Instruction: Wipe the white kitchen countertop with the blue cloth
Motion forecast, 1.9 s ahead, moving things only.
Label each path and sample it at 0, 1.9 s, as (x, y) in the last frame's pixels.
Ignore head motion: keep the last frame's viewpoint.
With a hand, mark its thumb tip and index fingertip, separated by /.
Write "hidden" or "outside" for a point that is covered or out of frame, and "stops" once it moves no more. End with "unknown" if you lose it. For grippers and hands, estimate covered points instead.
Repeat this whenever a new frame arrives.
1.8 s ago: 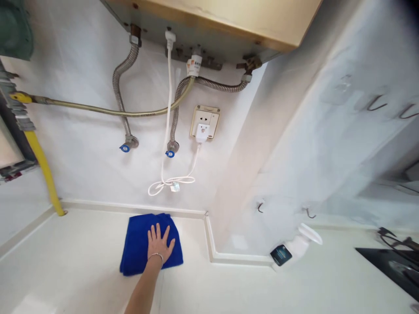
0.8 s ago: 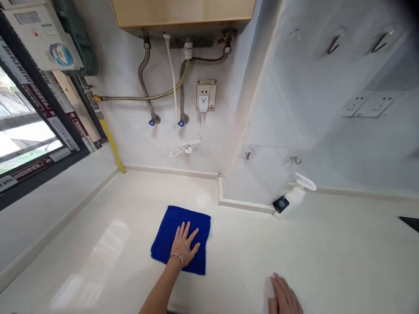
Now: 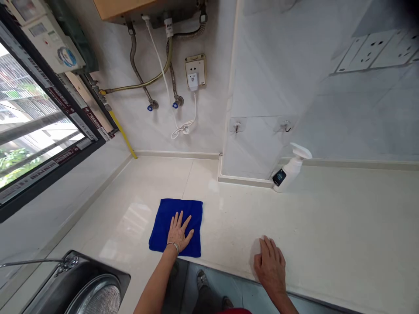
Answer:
left hand: (192, 229)/(191, 216) (189, 233)/(180, 218)

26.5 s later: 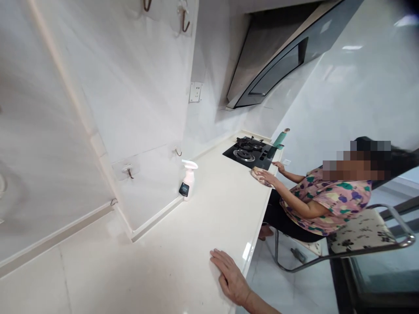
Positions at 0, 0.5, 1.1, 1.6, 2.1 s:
blue cloth: hidden hidden outside (208, 287) (207, 283)
right hand: (226, 277)/(211, 260) (225, 277)/(212, 263) (223, 280)/(212, 265) (225, 284)/(215, 272) (229, 266)/(223, 254)

